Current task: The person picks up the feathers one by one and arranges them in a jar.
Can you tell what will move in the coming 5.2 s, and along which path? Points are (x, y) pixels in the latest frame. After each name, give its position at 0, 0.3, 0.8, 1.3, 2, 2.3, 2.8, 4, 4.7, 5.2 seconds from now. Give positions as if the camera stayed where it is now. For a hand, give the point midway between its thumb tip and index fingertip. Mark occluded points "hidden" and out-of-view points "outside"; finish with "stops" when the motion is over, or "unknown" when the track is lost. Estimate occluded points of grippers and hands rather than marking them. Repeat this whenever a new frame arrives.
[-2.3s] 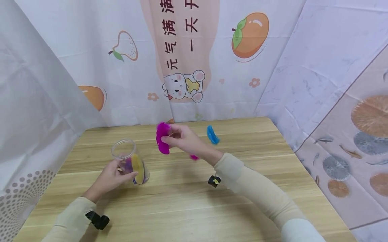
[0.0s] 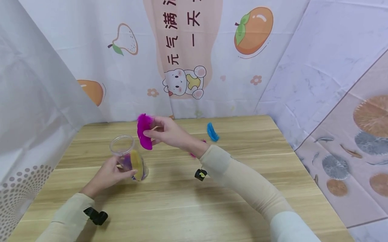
smooth magenta feather: (144, 132) (141, 130) (138, 129) (131, 127) (124, 128) (121, 129) (119, 133) (118, 135) (126, 154) (131, 167)
right hand: (138, 130) (136, 129) (132, 128) (126, 127) (119, 127) (116, 129) (116, 132) (115, 135) (115, 136) (120, 133)

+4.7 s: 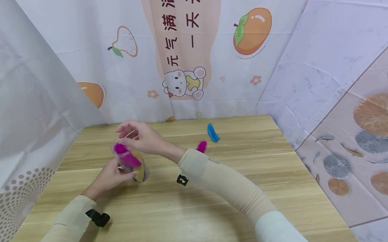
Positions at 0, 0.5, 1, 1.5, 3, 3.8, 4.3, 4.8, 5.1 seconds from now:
smooth magenta feather: (127, 155) (132, 169) stops
right hand: (115, 138) (120, 134) (142, 126) (180, 126) (201, 149) (202, 151) stops

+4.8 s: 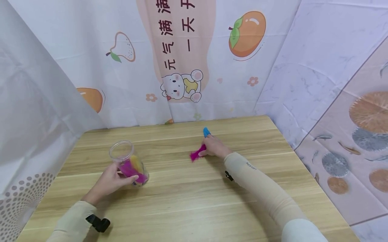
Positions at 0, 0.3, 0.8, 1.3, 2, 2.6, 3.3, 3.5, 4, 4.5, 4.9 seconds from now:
fluffy magenta feather: (198, 153) (198, 152) (197, 154) (197, 154) (197, 155) (197, 150) (190, 149) (189, 148) (187, 148) (183, 147) (179, 147)
right hand: (199, 152) (200, 153) (199, 154) (197, 155) (198, 155) (197, 151) (186, 150) (185, 149) (182, 149) (178, 148) (173, 148)

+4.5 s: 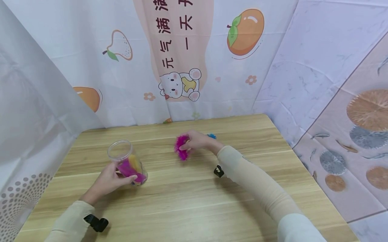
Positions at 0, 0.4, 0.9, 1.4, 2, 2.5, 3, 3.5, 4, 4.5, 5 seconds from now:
fluffy magenta feather: (181, 147) (177, 146) (172, 143) (166, 142) (156, 140) (148, 137) (144, 137) (133, 137) (123, 137) (119, 138) (114, 137)
right hand: (176, 148) (172, 147) (165, 145) (160, 143) (149, 140) (141, 138) (135, 138) (125, 138) (114, 137) (110, 137) (106, 136)

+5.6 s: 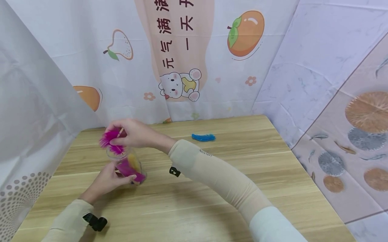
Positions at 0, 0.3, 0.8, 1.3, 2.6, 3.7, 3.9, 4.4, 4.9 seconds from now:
fluffy magenta feather: (112, 141) (113, 141) (116, 149) (128, 167) stops
right hand: (104, 141) (105, 142) (105, 142) (107, 139) (158, 124) (199, 131) (200, 134) (200, 136) (203, 139)

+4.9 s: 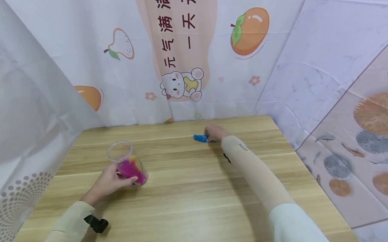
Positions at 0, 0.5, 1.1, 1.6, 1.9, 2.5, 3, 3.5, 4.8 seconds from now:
blue feather: (204, 139) (204, 139) (205, 140) (205, 139) (205, 139) (205, 139) (205, 139) (205, 140) (187, 141)
right hand: (205, 139) (205, 139) (206, 140) (205, 139) (205, 139) (205, 140) (205, 140) (205, 139) (184, 140)

